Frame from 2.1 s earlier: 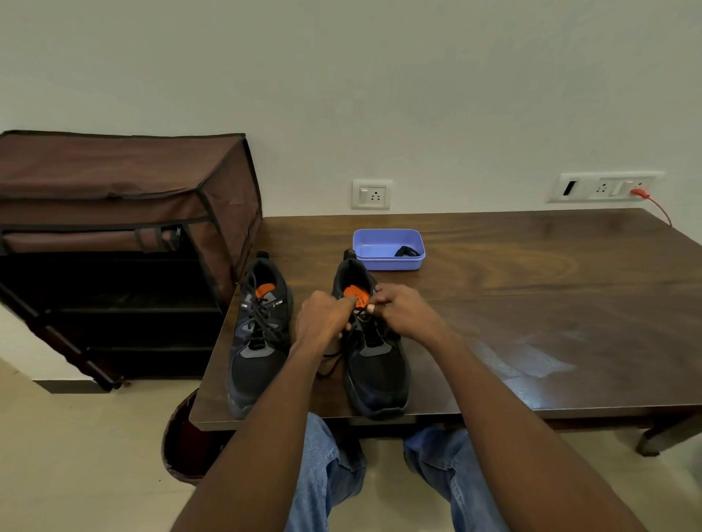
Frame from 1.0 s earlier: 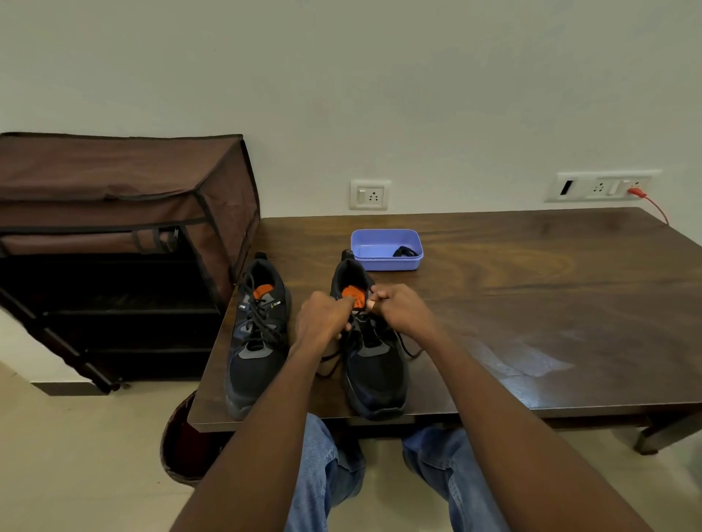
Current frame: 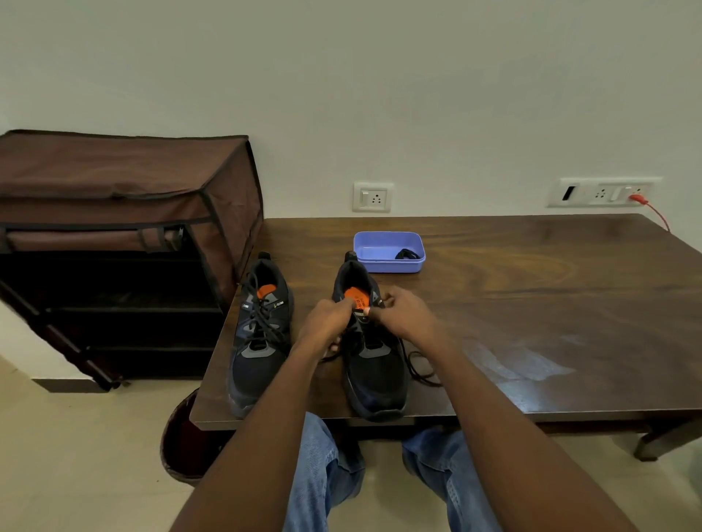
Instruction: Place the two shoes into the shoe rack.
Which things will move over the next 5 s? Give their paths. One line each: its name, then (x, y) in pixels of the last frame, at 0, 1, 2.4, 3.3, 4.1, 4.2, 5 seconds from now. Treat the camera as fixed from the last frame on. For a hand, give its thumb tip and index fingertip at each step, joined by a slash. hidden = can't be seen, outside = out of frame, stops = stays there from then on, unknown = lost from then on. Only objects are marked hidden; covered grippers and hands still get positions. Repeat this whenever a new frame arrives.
black shoelace: (378, 331) (375, 330) (404, 330) (412, 334) (414, 338) (417, 338) (417, 343)
right hand: (365, 308)/(375, 310) (366, 322)/(374, 329) (425, 295)/(425, 294) (440, 286)/(442, 292) (432, 282)/(434, 288) (458, 283)/(462, 287) (433, 290)/(430, 300)

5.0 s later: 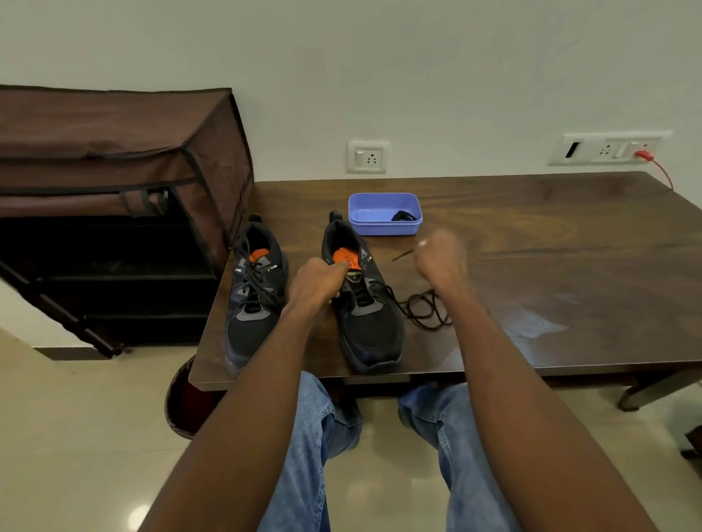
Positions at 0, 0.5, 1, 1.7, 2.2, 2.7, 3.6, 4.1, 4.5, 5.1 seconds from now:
black shoelace: (412, 303) (446, 304) (446, 304) (363, 279) (367, 282) (356, 276) (364, 278) (347, 286) (355, 274) (359, 281)
left hand: (344, 264)/(342, 286) (350, 266)/(338, 286) (346, 266)/(342, 253) (337, 271)/(341, 274) (363, 283)/(365, 277) (325, 257)/(325, 234) (365, 276)/(367, 270) (276, 248)/(262, 238) (365, 270)/(350, 258) (377, 285)/(380, 296)
right hand: (430, 250)/(427, 259) (362, 272)/(372, 274) (381, 263)/(368, 239) (380, 263)/(374, 273) (366, 263)/(364, 248) (372, 268)/(361, 257) (376, 270)/(365, 263) (377, 266)/(362, 256) (373, 271)/(364, 257) (381, 269)/(367, 256)

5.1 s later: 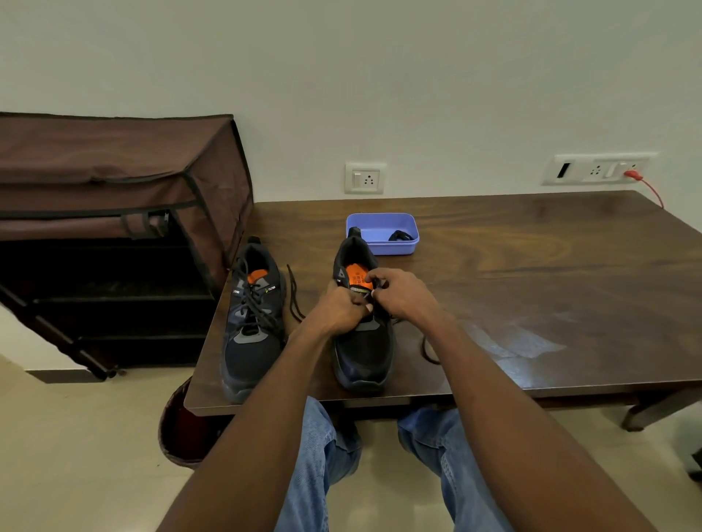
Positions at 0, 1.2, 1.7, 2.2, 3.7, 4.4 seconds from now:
black shoelace: (356, 303) (340, 302) (351, 297) (328, 297) (293, 303) (354, 306)
left hand: (375, 307)/(378, 318) (319, 276)/(322, 271) (362, 293)/(363, 271) (302, 266)/(307, 268) (343, 289)/(347, 292) (356, 282)/(343, 301)
right hand: (379, 290)/(365, 277) (374, 291)/(359, 273) (372, 292)/(359, 281) (374, 291)/(359, 280) (374, 291)/(358, 286) (356, 307)/(352, 308)

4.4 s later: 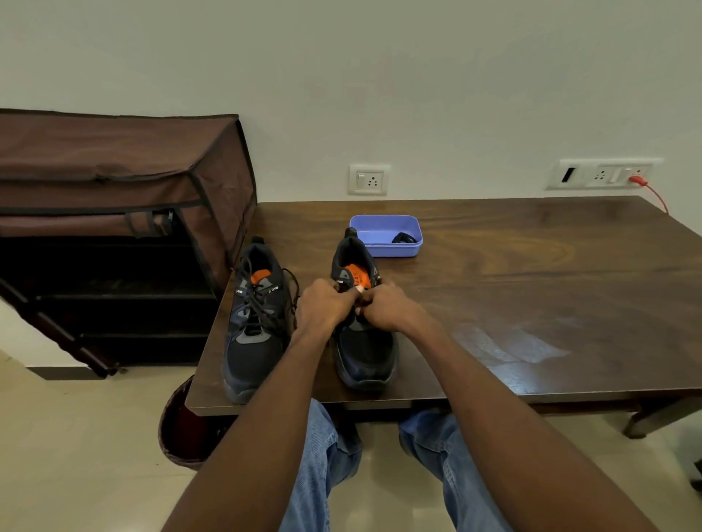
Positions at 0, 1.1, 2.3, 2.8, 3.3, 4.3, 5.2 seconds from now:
black shoelace: (356, 307) (355, 307) (403, 299) (363, 309) (415, 317) (420, 327) (435, 324)
left hand: (360, 283)/(346, 301) (353, 289)/(349, 307) (351, 290)/(339, 304) (352, 290)/(337, 304) (353, 288)/(340, 303) (355, 288)/(343, 307) (358, 299)/(347, 312)
right hand: (359, 309)/(354, 309) (363, 310)/(358, 305) (451, 269)/(445, 277) (364, 308)/(360, 304) (453, 271)/(457, 267) (431, 284)/(430, 284) (369, 305)/(367, 313)

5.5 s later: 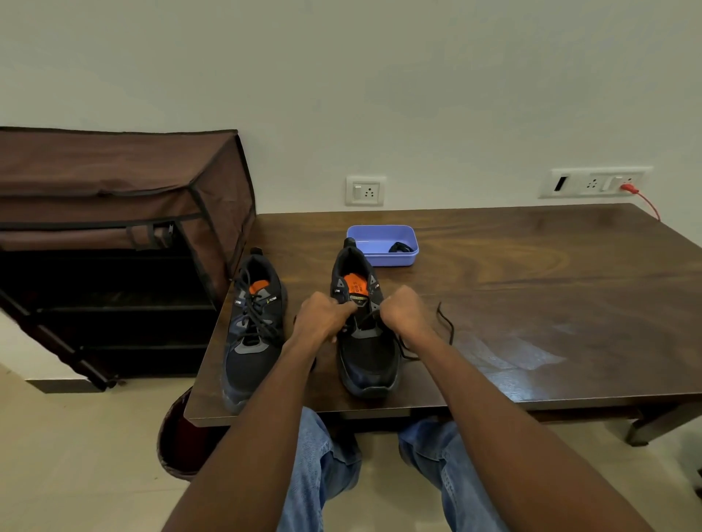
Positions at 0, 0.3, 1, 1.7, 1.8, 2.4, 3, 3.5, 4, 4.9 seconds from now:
black shoelace: (432, 329) (431, 331) (433, 329) (431, 327) (431, 328) (429, 319) (410, 329) (436, 322) (416, 333) (407, 343)
left hand: (353, 305)/(345, 322) (350, 304)/(348, 322) (349, 302)/(348, 321) (351, 300)/(345, 320) (350, 301)/(345, 320) (351, 300)/(343, 319) (351, 301)/(341, 319) (349, 300)/(344, 318) (349, 301)/(343, 302) (348, 300)/(349, 306)
right hand: (388, 303)/(387, 305) (361, 322)/(355, 316) (360, 321)/(353, 313) (361, 316)/(352, 306) (359, 317)/(352, 311) (368, 310)/(362, 298) (441, 273)/(445, 277) (368, 306)/(365, 313) (382, 297)/(402, 314) (362, 296)/(378, 304)

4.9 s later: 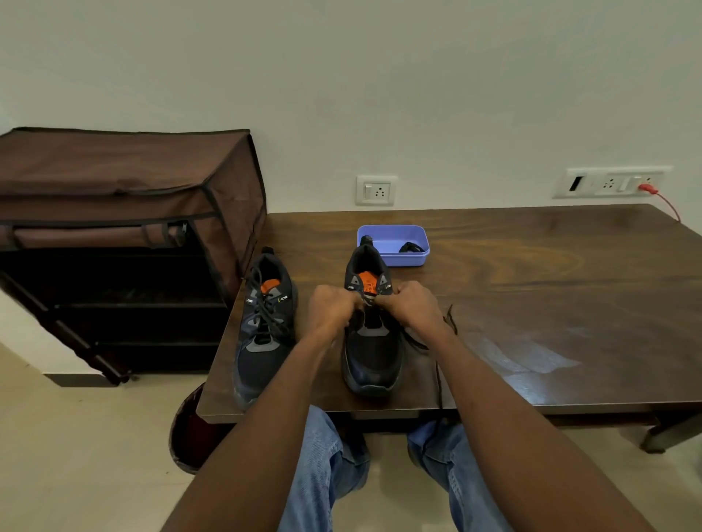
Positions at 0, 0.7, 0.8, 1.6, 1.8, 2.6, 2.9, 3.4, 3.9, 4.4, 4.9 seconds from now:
black shoelace: (418, 346) (405, 334) (404, 333) (393, 330) (386, 329) (367, 332) (370, 325) (349, 319) (370, 321) (286, 275) (105, 247)
left hand: (358, 302)/(359, 308) (379, 326)/(380, 333) (377, 324)/(374, 332) (377, 323)/(376, 332) (378, 329)/(372, 334) (367, 311)/(370, 316) (380, 336)/(376, 337) (334, 288)/(338, 299) (368, 333)/(363, 336) (276, 270)/(282, 271) (97, 246)/(103, 250)
right hand: (372, 297)/(388, 305) (376, 300)/(390, 310) (377, 300)/(391, 310) (376, 296)/(389, 306) (377, 298)/(389, 307) (374, 297)/(388, 308) (375, 296)/(388, 304) (371, 296)/(386, 306) (380, 298)/(391, 307) (341, 298)/(338, 308) (215, 285)/(217, 294)

